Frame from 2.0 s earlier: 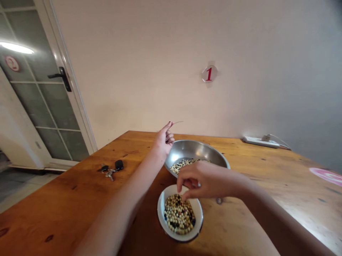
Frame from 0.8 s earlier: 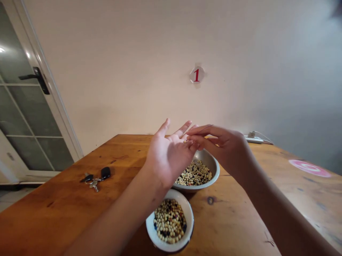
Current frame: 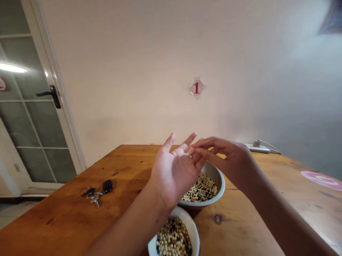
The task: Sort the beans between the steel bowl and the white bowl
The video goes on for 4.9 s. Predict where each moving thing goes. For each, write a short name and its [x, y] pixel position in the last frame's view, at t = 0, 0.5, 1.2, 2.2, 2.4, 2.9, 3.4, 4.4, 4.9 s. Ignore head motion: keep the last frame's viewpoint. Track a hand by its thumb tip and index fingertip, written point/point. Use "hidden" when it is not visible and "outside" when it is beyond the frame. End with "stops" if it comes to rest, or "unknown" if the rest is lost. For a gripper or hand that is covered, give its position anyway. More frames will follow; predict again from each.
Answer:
left hand: [177, 134]/[195, 133] [176, 134]/[193, 133] [180, 135]/[196, 133] [190, 139]/[197, 138] [189, 140]/[195, 139] [186, 146]/[188, 144] [224, 163]/[231, 165] [174, 189]/[177, 189] [185, 191]/[181, 187]
right hand: [199, 150]/[193, 149] [199, 150]/[194, 150] [197, 153]/[191, 153] [198, 156]/[190, 155] [199, 156]/[192, 154] [199, 152]/[194, 150] [236, 129]/[231, 124] [193, 185]/[189, 189] [192, 186]/[188, 191]

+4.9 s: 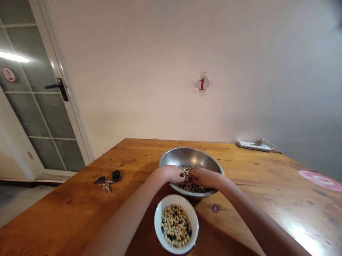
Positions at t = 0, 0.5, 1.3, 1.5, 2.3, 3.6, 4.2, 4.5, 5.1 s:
thin needle-like pick: hidden hidden hidden hidden hidden [217, 156] [212, 155] stops
left hand: [186, 182]/[182, 179] [177, 187]/[181, 180] [180, 183]/[180, 180] [181, 182]/[180, 180] [178, 174]/[183, 178] [204, 161]/[205, 143] [207, 159]/[207, 148] stops
right hand: [193, 179]/[189, 183] [195, 191]/[186, 184] [188, 180]/[186, 184] [189, 180]/[186, 185] [190, 177]/[188, 180] [228, 166]/[236, 180] [217, 166]/[226, 173] [216, 164]/[221, 172] [216, 164]/[222, 172]

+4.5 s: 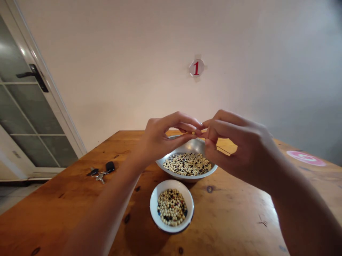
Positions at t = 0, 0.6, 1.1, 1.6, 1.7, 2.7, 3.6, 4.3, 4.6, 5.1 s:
thin needle-like pick: [204, 133] [204, 133] hidden hidden hidden [176, 117] hidden hidden hidden [197, 125]
black bean: hidden hidden hidden hidden hidden hidden hidden hidden [177, 149] [176, 131]
left hand: [200, 137]/[200, 127] [200, 137]/[200, 127] [189, 134]/[194, 125] [181, 140]/[182, 141] [181, 140]/[184, 140] [168, 119]/[170, 120] [181, 176]/[178, 168] [174, 160]/[178, 161] [179, 152]/[182, 155] [181, 134]/[186, 129]
right hand: [211, 143]/[216, 150] [211, 143]/[216, 150] [193, 135]/[192, 139] [183, 140]/[180, 142] [183, 139]/[180, 140] [168, 189]/[165, 187] [187, 144]/[187, 146] [183, 160]/[183, 164] [185, 148]/[184, 151] [193, 130]/[191, 129]

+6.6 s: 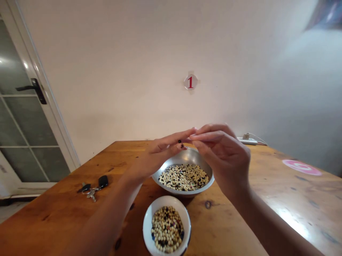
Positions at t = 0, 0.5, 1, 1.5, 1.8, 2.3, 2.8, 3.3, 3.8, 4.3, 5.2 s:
thin needle-like pick: [188, 139] [192, 137] [186, 140] [184, 139] [181, 139] [178, 140] [176, 140] [170, 142] hidden hidden hidden
black bean: [180, 142] [177, 137] [180, 142] [179, 142] [183, 143] [183, 145] [191, 147] hidden hidden hidden hidden
left hand: [185, 147]/[195, 130] [185, 141]/[192, 133] [188, 145]/[185, 144] [186, 145]/[183, 143] [187, 148]/[183, 143] [183, 148]/[174, 150] [175, 148]/[165, 151] [172, 148]/[162, 155] [186, 159]/[180, 157] [181, 193]/[183, 187] [180, 163]/[181, 166]
right hand: [196, 143]/[194, 141] [204, 140]/[203, 140] [199, 145]/[201, 143] [197, 144]/[194, 142] [190, 145]/[187, 145] [186, 147]/[183, 147] [190, 153]/[189, 153] [171, 204]/[172, 204] [185, 146]/[186, 156] [191, 141]/[187, 149] [184, 147]/[181, 151]

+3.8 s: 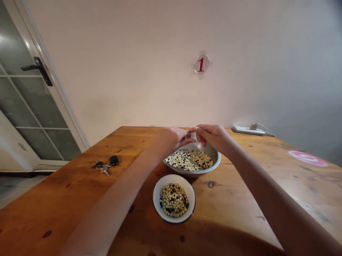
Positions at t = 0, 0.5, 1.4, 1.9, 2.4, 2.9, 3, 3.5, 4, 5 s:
left hand: [194, 142]/[187, 140] [186, 173]/[187, 168] [186, 147]/[186, 150] [186, 155]/[185, 154] stops
right hand: [194, 129]/[194, 139] [200, 125]/[195, 133] [192, 131]/[188, 135] [185, 139]/[184, 145] [184, 140]/[185, 148] [184, 140]/[185, 148] [184, 141]/[185, 148] [184, 141]/[185, 150] [184, 141]/[185, 150] [184, 144]/[183, 151]

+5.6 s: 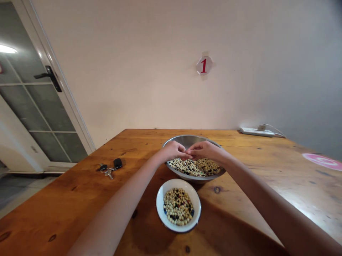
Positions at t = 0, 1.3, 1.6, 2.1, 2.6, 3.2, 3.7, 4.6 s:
left hand: [192, 158]/[186, 159] [190, 152]/[189, 152] [190, 149]/[187, 152] [184, 139]/[183, 143] [180, 135]/[179, 140] [182, 137]/[182, 142] [180, 136]/[180, 141] [182, 135]/[182, 138]
right hand: [188, 153]/[187, 155] [191, 149]/[190, 151] [191, 149]/[190, 149] [190, 148]/[189, 149] [191, 183]/[187, 183] [195, 171]/[189, 169] [192, 152]/[190, 151] [193, 146]/[191, 144]

